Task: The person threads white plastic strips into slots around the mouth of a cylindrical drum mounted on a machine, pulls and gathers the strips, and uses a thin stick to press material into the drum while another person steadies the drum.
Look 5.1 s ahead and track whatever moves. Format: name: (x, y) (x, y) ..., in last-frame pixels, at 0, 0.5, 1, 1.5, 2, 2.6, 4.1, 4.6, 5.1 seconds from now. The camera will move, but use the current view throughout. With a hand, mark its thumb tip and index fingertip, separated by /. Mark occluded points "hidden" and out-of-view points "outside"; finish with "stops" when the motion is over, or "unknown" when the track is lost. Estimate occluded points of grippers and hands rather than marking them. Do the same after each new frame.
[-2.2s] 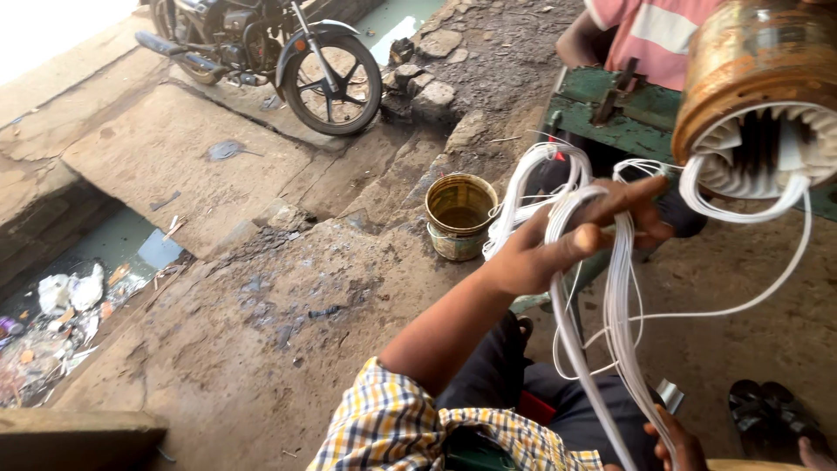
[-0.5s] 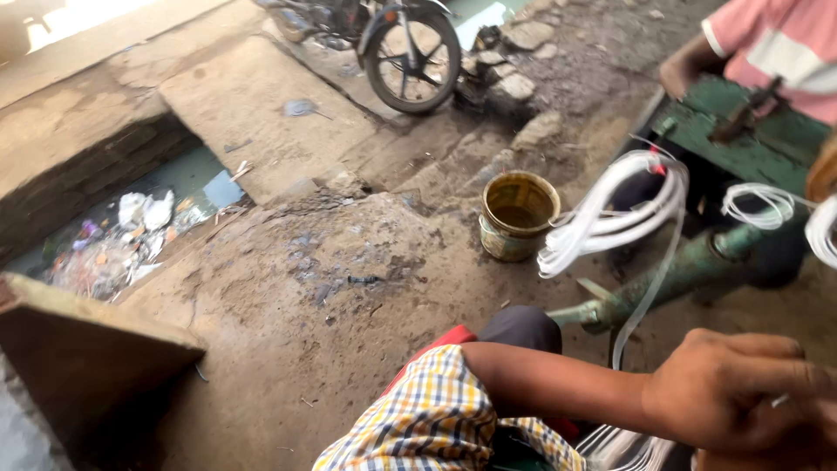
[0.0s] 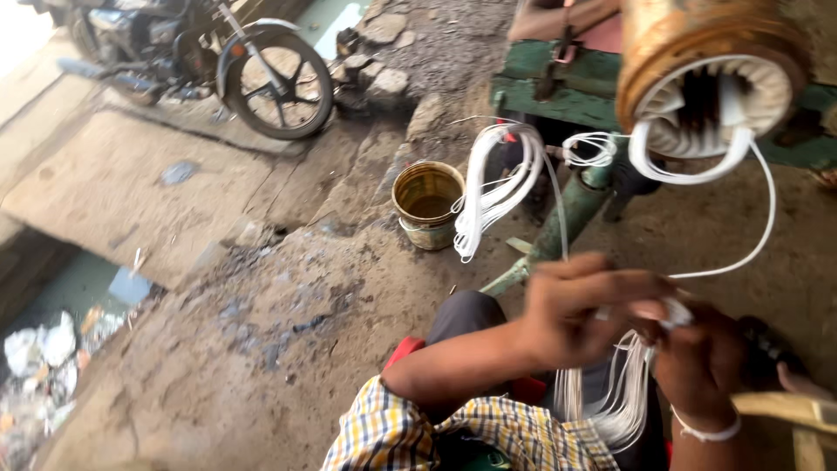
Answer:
long white wire coil: (620, 379) (588, 354) (563, 302) (537, 285) (512, 278) (576, 362) (647, 360) (647, 334) (638, 324)
left hand: (648, 305)/(660, 286) (584, 236)/(586, 228) (519, 172)/(521, 162) (473, 177)/(477, 168) (434, 158)/(437, 149) (588, 363)/(597, 354) (658, 328)/(657, 331) (633, 321)/(639, 323) (608, 318)/(598, 326)
right hand: (693, 338)/(655, 309) (629, 311)/(610, 319) (583, 285)/(576, 302) (592, 309)/(594, 331) (582, 336)/(576, 348) (595, 373)/(593, 344) (701, 333)/(692, 328) (725, 294)/(699, 309) (753, 267)/(721, 282)

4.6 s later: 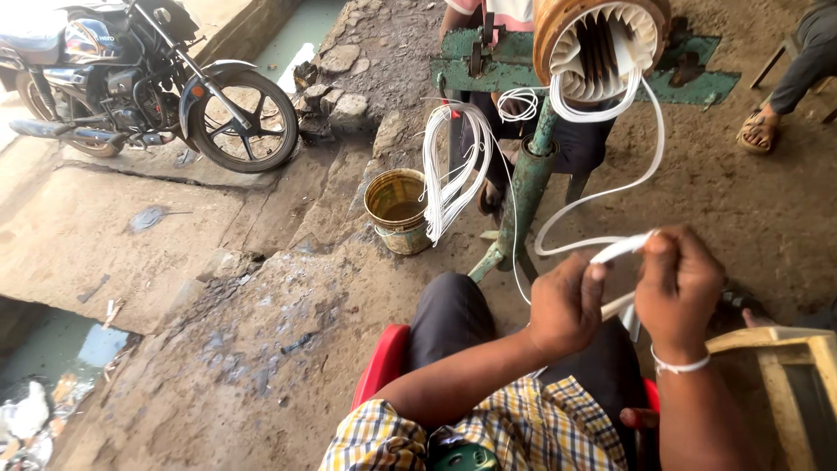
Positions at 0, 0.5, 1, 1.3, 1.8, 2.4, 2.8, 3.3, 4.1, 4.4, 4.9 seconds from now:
long white wire coil: (612, 281) (604, 277) (614, 256) (667, 249) (650, 278) (593, 260) (597, 263) (587, 271) (601, 279) (627, 269) (611, 270)
left hand: (597, 269)/(603, 272) (577, 276)/(570, 287) (553, 300)/(550, 296) (518, 324)/(516, 334) (548, 412)/(559, 367) (614, 301)/(595, 290) (613, 304)/(596, 303) (554, 319)/(539, 322) (510, 342)/(504, 326) (542, 328)/(512, 278) (594, 275)/(580, 260)
right hand: (671, 231)/(653, 251) (691, 204)/(669, 225) (714, 178)/(691, 203) (820, 150)/(783, 176) outside/(801, 276) (783, 228)/(742, 249) (761, 206)/(727, 230) (759, 207)/(724, 227) (780, 223)/(742, 245) (814, 243)/(773, 280) (736, 231)/(713, 254)

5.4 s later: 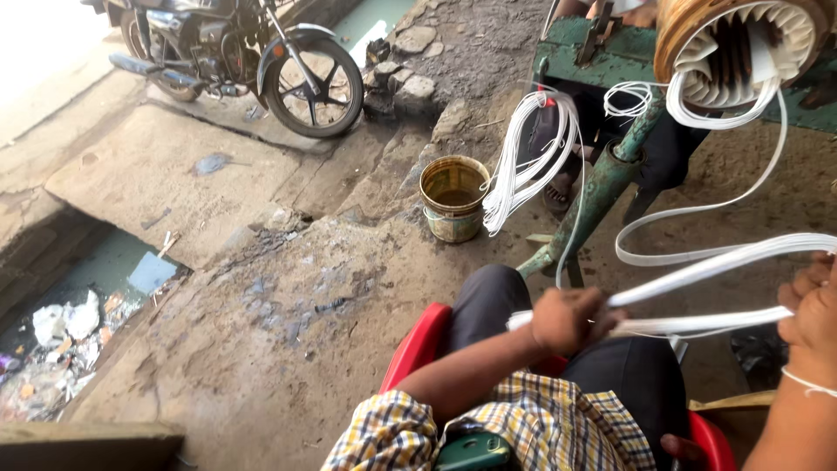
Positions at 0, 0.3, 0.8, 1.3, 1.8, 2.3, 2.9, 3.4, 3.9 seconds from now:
long white wire coil: (680, 290) (688, 305) (648, 324) (644, 323) (610, 344) (607, 360) (625, 297) (611, 303) (551, 267)
left hand: (625, 321)/(607, 305) (578, 334)/(569, 324) (725, 295)/(732, 270) (743, 267)/(754, 264) (739, 280)/(735, 241) (728, 279)/(714, 270) (631, 222)/(626, 211) (570, 207)/(577, 204) (483, 159)/(500, 165)
right hand: (812, 264)/(809, 256) (816, 269)/(802, 271) (770, 281)/(759, 294) (741, 268)/(730, 281) (728, 271)/(720, 285) (715, 263)/(710, 278) (659, 275)/(647, 301) (647, 294)/(633, 310) (624, 315)/(621, 337)

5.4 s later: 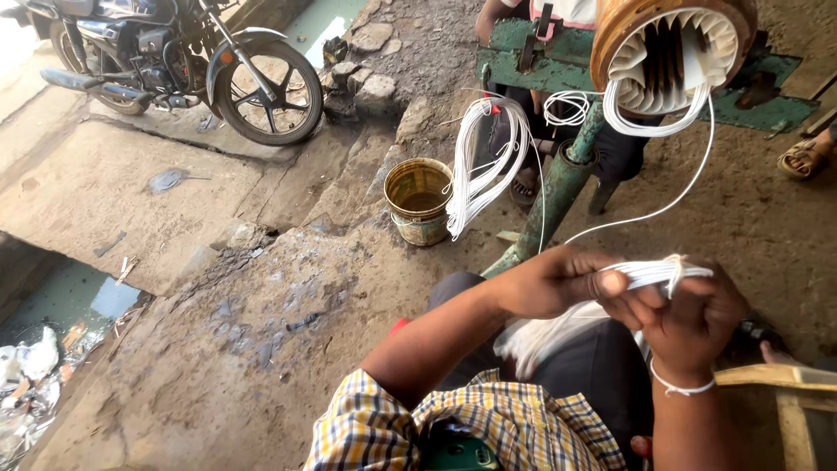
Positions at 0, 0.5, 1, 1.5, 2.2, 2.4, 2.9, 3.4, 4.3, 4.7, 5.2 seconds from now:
long white wire coil: (595, 301) (609, 321) (589, 345) (569, 374) (597, 358) (588, 351) (588, 366) (611, 370) (605, 351) (607, 330) (647, 231)
left hand: (619, 284)/(646, 302) (593, 277)/(604, 301) (580, 345)/(583, 340) (548, 361)/(571, 386) (584, 363)/(586, 346) (580, 344)/(576, 333) (572, 360)/(584, 358) (586, 371)/(593, 380) (583, 350)/(592, 362) (603, 295)/(620, 314) (683, 62)/(700, 55)
right hand: (697, 282)/(666, 275) (680, 313)/(641, 314) (645, 350)/(646, 335) (620, 396)/(603, 385) (649, 375)/(660, 358) (651, 375)/(654, 357) (644, 381)/(632, 364) (653, 394)/(637, 380) (633, 373)/(618, 352) (674, 333)/(654, 311) (671, 215)/(731, 150)

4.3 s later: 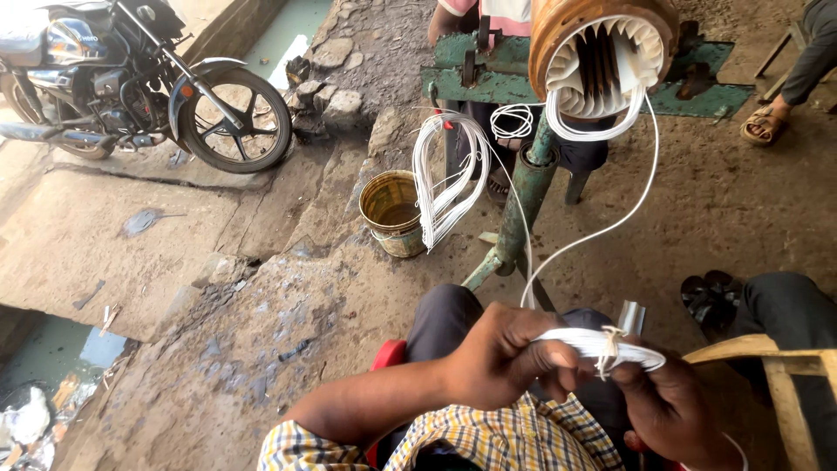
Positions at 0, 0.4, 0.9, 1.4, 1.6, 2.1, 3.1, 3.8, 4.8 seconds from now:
long white wire coil: (591, 351) (584, 336) (611, 231) (619, 256) (648, 276) (636, 307) (624, 271) (605, 267) (605, 256)
left hand: (564, 358)/(577, 368) (575, 302)/(596, 317) (620, 64)/(638, 54) (661, 88)/(696, 68) (659, 68)/(708, 30) (596, 190)/(597, 117) (550, 132)/(588, 102) (551, 175)/(576, 139) (553, 154)/(559, 136)
right hand: (624, 366)/(607, 347) (654, 326)/(633, 306) (635, 211)/(680, 144) (632, 231)/(692, 160) (677, 210)/(718, 134) (641, 174)/(644, 127) (640, 123)/(642, 85) (624, 165)/(633, 122) (644, 149)/(632, 118)

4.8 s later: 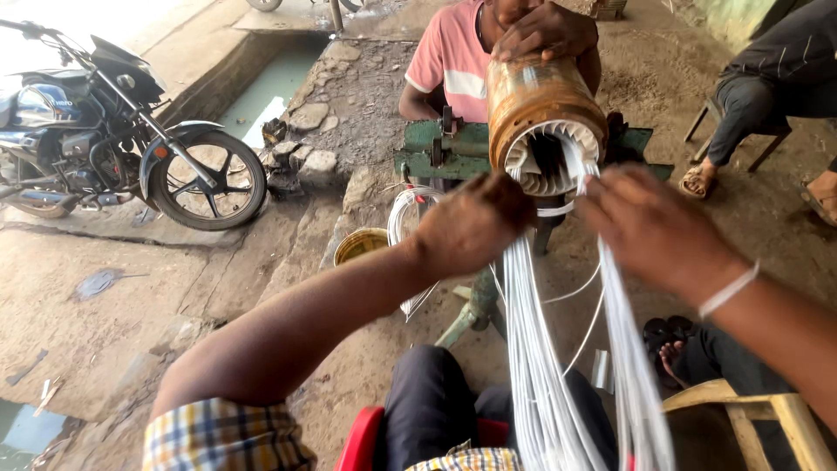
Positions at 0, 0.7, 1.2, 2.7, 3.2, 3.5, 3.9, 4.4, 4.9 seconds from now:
long white wire coil: (573, 314) (533, 321) (532, 323) (556, 300) (574, 293) (589, 281) (547, 277) (550, 277) (541, 266)
left hand: (518, 220)/(522, 203) (491, 206)/(516, 159) (490, 200)/(492, 184) (493, 208)/(499, 195) (517, 252)/(526, 232) (520, 225)/(538, 194) (496, 231)/(518, 209) (502, 216)/(506, 199) (497, 228)/(511, 212)
right hand: (597, 216)/(584, 188) (576, 230)/(566, 203) (568, 220)/(562, 198) (586, 229)/(591, 225) (601, 258)/(593, 231) (601, 240)/(593, 214) (573, 249)/(574, 223) (592, 226)/(577, 204) (582, 252)/(577, 227)

